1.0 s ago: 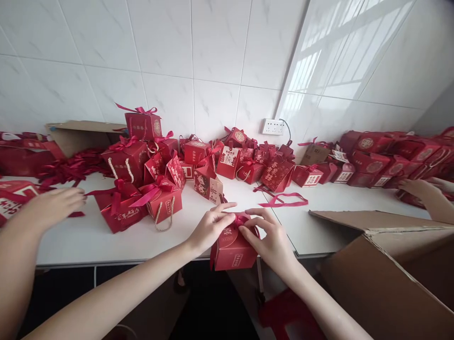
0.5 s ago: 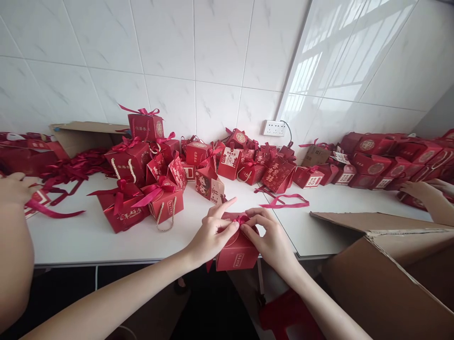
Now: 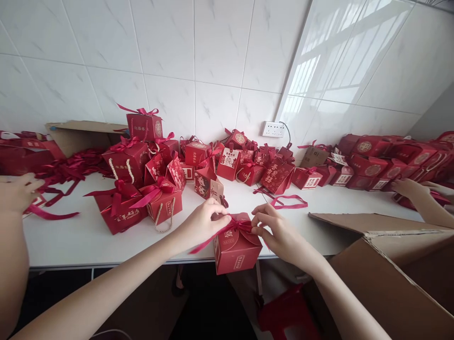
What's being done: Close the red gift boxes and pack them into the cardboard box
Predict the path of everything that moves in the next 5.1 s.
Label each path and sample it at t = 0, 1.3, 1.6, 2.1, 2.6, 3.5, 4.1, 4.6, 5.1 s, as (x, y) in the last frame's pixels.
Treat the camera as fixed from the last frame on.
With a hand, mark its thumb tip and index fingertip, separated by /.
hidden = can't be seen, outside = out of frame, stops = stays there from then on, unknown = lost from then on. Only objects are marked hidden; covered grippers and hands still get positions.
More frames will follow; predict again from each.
red gift box with ribbon bow: (237, 246) (236, 245) (235, 246) (236, 246) (236, 246) (235, 243) (241, 235) (238, 236) (236, 235)
left hand: (231, 215)/(228, 222) (228, 229)/(224, 237) (231, 225)/(225, 235) (229, 227)/(222, 238) (228, 230)/(218, 237) (238, 244)/(226, 208) (239, 231)/(238, 216) (230, 218)/(232, 212) (223, 215)/(222, 217)
right hand: (257, 226)/(254, 232) (251, 227)/(262, 242) (246, 227)/(261, 245) (250, 227)/(253, 239) (253, 226)/(255, 237) (257, 230)/(256, 241) (247, 246)/(245, 261) (245, 252)/(242, 270) (256, 231)/(253, 231)

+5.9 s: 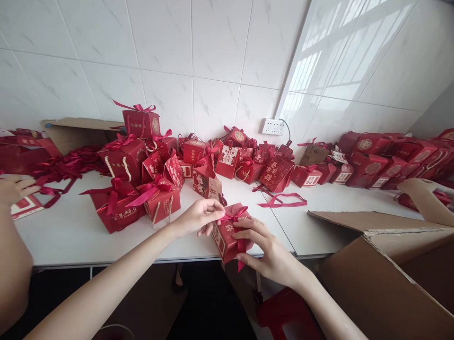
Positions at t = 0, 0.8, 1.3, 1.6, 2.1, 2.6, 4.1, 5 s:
left hand: (227, 212)/(223, 215) (226, 212)/(222, 216) (227, 214)/(223, 218) (229, 215)/(223, 221) (222, 211)/(220, 211) (238, 214)/(237, 218) stops
right hand: (239, 254)/(231, 238) (246, 251)/(238, 247) (246, 250)/(237, 247) (246, 251)/(238, 248) (247, 250)/(239, 247) (256, 251)/(246, 244) (248, 214)/(248, 216) (250, 215)/(248, 221)

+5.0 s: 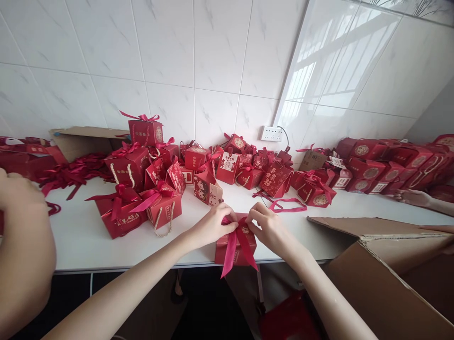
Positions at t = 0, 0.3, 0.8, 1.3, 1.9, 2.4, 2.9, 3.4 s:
red gift box with ribbon bow: (236, 241) (235, 240) (235, 241) (235, 241) (236, 242) (236, 241) (251, 238) (268, 254)
left hand: (238, 222)/(235, 224) (238, 222)/(236, 224) (223, 211)/(207, 223) (223, 216)/(211, 229) (222, 210)/(210, 224) (219, 210)/(223, 225) (245, 242)/(247, 243) (284, 306)/(298, 324)
right hand: (250, 220)/(248, 226) (254, 210)/(259, 222) (244, 213)/(260, 225) (249, 216)/(256, 232) (261, 215)/(263, 225) (245, 244)/(248, 210) (251, 260)/(279, 221) (269, 275)/(319, 245)

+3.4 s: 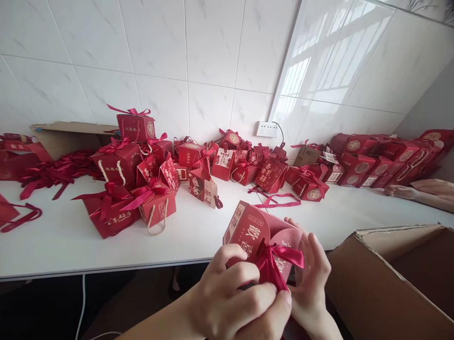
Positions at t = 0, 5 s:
left hand: (278, 301)/(292, 318) (267, 259)/(284, 237)

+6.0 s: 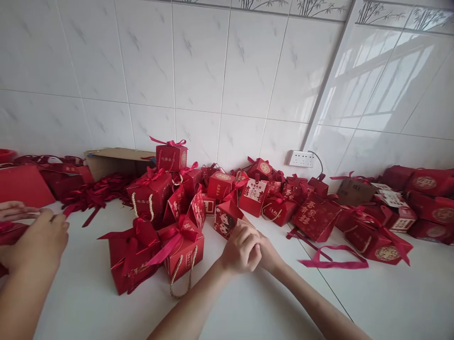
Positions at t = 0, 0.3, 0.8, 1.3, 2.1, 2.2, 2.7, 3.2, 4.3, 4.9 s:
red gift box with cartoon couple print: (227, 218) (252, 224) (264, 248) (259, 259) (257, 264) (257, 264) stops
left hand: (257, 246)/(263, 247) (243, 231)/(248, 217) (258, 237)/(257, 229) (262, 230)/(259, 230) (264, 232)/(261, 230) (264, 232)/(262, 225) (262, 234)/(273, 235) (259, 236)/(274, 228) (261, 235)/(269, 229) (261, 236)/(260, 238)
right hand: (247, 245)/(244, 243) (263, 224)/(265, 232) (281, 225)/(289, 216) (273, 236)/(278, 219) (267, 238)/(274, 233) (265, 242)/(274, 233) (263, 244)/(272, 234) (268, 241)/(271, 237) (269, 235)/(270, 237) (270, 238)/(272, 238)

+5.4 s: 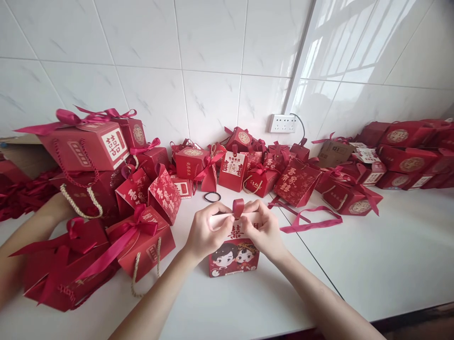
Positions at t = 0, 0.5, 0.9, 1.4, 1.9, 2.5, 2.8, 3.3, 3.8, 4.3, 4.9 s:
red gift box with cartoon couple print: (234, 248) (234, 248) (234, 248) (234, 248) (238, 236) (251, 206) (256, 215) (258, 217) (256, 215) (250, 208) (239, 200)
left hand: (234, 218)/(232, 220) (233, 217)/(233, 219) (232, 217)/(233, 219) (233, 216)/(233, 219) (233, 213)/(229, 198) (247, 232)/(235, 201) (240, 237)/(232, 196) (246, 234)/(239, 199) (240, 234)/(231, 199) (237, 231)/(227, 202) (238, 225)/(237, 208)
right hand: (243, 218)/(247, 218) (242, 216)/(247, 218) (241, 213)/(246, 218) (241, 215)/(246, 218) (250, 205)/(254, 207) (278, 190)/(272, 188) (276, 193)/(269, 187) unknown

